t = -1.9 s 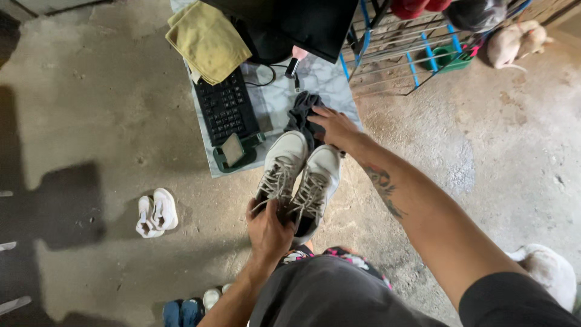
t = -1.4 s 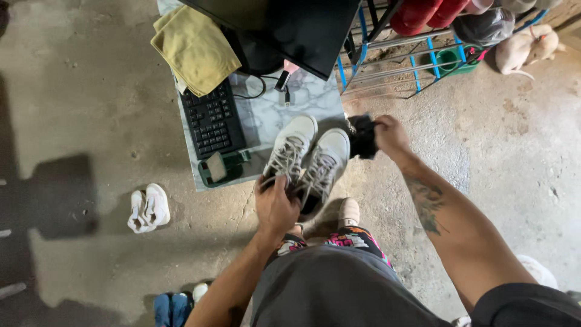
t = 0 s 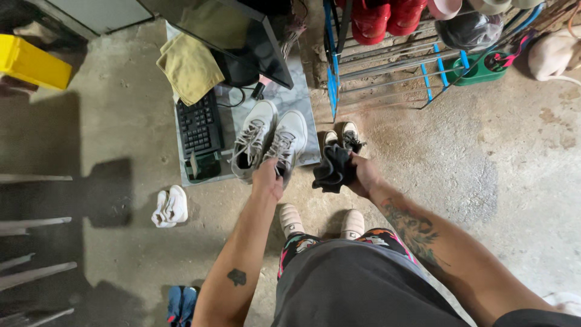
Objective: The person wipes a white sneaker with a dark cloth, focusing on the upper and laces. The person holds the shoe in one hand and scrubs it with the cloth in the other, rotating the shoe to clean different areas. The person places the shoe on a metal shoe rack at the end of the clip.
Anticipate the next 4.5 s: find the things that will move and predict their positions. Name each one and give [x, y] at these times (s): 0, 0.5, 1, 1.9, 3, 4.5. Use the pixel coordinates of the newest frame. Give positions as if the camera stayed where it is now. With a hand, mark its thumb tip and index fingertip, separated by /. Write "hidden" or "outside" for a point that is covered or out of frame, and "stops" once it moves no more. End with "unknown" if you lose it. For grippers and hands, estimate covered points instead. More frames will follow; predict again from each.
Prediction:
white lace-up sneaker: [285, 147] [292, 149] [312, 156] [339, 151] [305, 113] [316, 142]
dark cloth: [333, 169] [345, 152] [341, 112] [349, 102] [350, 162] [343, 131]
left hand: [274, 159]/[275, 159] [283, 154]/[288, 154] [314, 148]/[317, 139] [319, 147]/[334, 137] [286, 132]/[293, 114] [357, 158]/[358, 157]
right hand: [348, 160]/[340, 151] [357, 158]/[352, 146] [337, 134]/[339, 108] [350, 109]/[359, 82] [355, 176]/[344, 161] [348, 150]/[335, 122]

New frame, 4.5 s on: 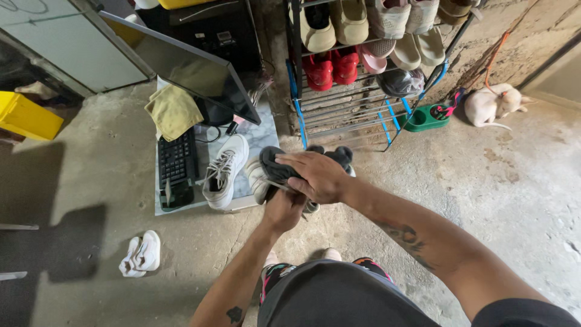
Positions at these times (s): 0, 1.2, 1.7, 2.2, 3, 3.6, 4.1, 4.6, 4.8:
white lace-up sneaker: [271, 179] [268, 177] [257, 179] [269, 189] [260, 185] [271, 156] [295, 143] [297, 142] [304, 139]
dark cloth: [283, 165] [280, 175] [293, 159] [296, 166] [282, 161] [326, 104] [287, 166] [302, 177] [312, 171]
left hand: [306, 192]/[308, 192] [301, 190]/[301, 178] [272, 180]/[277, 176] [270, 182]/[276, 182] [250, 173]/[257, 173] [238, 161]/[251, 150] [255, 167]/[277, 155] [268, 165]/[292, 152] [276, 164]/[300, 149]
right hand: [294, 183]/[282, 160] [297, 188]/[281, 168] [309, 185]/[295, 154] [313, 171]/[292, 156] [300, 158]/[276, 147] [324, 109]/[321, 87] [293, 190]/[294, 160] [296, 213]/[309, 168] [304, 200]/[318, 163]

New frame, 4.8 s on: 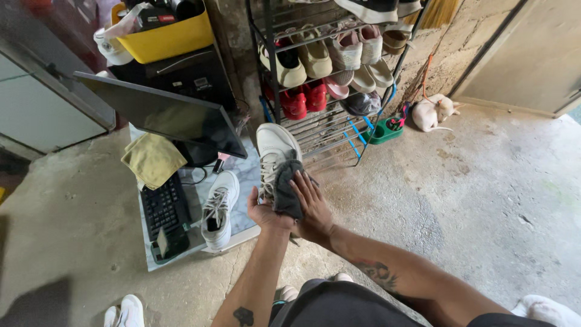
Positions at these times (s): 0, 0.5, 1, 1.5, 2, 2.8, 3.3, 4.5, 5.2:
white lace-up sneaker: [275, 162] [270, 181] [292, 216] [293, 205] [285, 203] [288, 203] [287, 205] [277, 189] [282, 219]
dark cloth: [289, 189] [294, 193] [293, 195] [278, 178] [272, 173] [258, 168] [262, 166] [306, 128] [280, 177]
left hand: [253, 188]/[273, 171] [264, 198]/[277, 180] [294, 229]/[291, 226] [286, 199]/[283, 197] [280, 194]/[278, 193] [274, 176]/[278, 169] [267, 165]/[291, 172] [239, 179]/[272, 171] [266, 181]/[292, 175]
right hand: [284, 218]/[293, 179] [297, 222]/[299, 185] [312, 216]/[291, 185] [298, 194]/[272, 164] [292, 185]/[264, 159] [268, 158]/[263, 141] [272, 167]/[269, 141] [313, 103]/[315, 125] [274, 164]/[292, 167]

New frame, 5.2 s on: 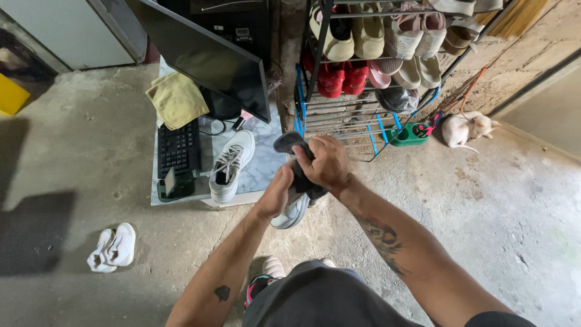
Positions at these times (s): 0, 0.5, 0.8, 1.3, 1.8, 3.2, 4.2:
white lace-up sneaker: [291, 207] [283, 211] [282, 209] [289, 222] [304, 187] hidden [281, 179]
dark cloth: [299, 163] [297, 181] [292, 183] [300, 191] [353, 179] [298, 183] [302, 185]
left hand: [284, 165]/[312, 164] [290, 182]/[303, 174] [264, 174]/[297, 172] [285, 180]/[310, 185] [275, 183]/[305, 181] [291, 164]/[306, 186] [283, 178]/[305, 177]
right hand: [296, 149]/[314, 157] [300, 204]/[296, 157] [295, 191]/[295, 165] [297, 206]/[302, 165] [363, 167]/[352, 166] [308, 200]/[304, 170] [304, 175]/[310, 171]

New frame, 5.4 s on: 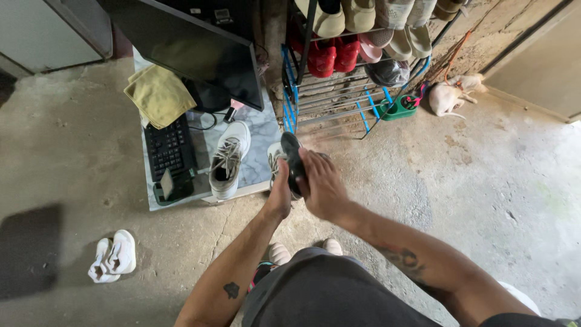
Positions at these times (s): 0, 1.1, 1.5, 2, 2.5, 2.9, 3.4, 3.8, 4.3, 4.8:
white lace-up sneaker: [279, 162] [291, 174] [296, 173] [301, 168] [312, 173] [305, 181] [305, 174] hidden hidden hidden
dark cloth: [293, 161] [330, 165] [329, 165] [363, 166] [363, 160] [328, 181] [329, 175] [323, 197] [328, 200] [302, 209]
left hand: [280, 162]/[306, 158] [311, 182]/[299, 171] [314, 175]/[303, 170] [305, 166]/[298, 161] [300, 173]/[305, 166] [313, 182]/[318, 173] [290, 167]/[312, 164] [305, 169]/[335, 173] [288, 167]/[326, 178] [285, 168]/[314, 182]
right hand: [299, 178]/[305, 148] [358, 154]/[329, 147] [334, 166]/[328, 145] [395, 138]/[384, 138] [375, 146]/[357, 145] [333, 217]/[326, 185] [326, 223]/[316, 183] [330, 206]/[329, 169] [330, 212]/[319, 198] [307, 219]/[306, 179]

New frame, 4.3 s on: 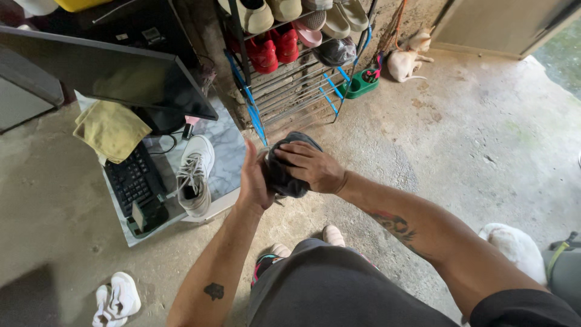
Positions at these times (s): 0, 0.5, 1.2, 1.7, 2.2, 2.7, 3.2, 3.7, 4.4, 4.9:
white lace-up sneaker: hidden hidden [245, 156] [272, 124] [290, 102] [307, 86] [310, 79] [296, 65] stops
white lace-up sneaker: [194, 175] [194, 175] [194, 175] [194, 175] [194, 175] [194, 175] [194, 175] [194, 175] [172, 161] [185, 161]
dark cloth: [290, 165] [270, 181] [274, 169] [295, 144] [341, 141] [351, 173] [353, 172] [327, 145] [262, 162] [254, 169]
left hand: [243, 143]/[284, 146] [242, 145]/[274, 152] [255, 145]/[284, 152] [276, 129]/[294, 130] [301, 126]/[295, 118] [307, 101]/[302, 95] [309, 93]/[302, 80] [307, 153]/[299, 146] [183, 199]/[176, 195] [191, 175]/[192, 170]
right hand: [295, 176]/[280, 165] [278, 189]/[266, 152] [275, 186]/[271, 139] [303, 149]/[292, 124] [345, 143]/[340, 135] [359, 176]/[350, 166] [357, 170]/[352, 165] [326, 143]/[319, 137] [265, 158]/[258, 154] [255, 167]/[247, 161]

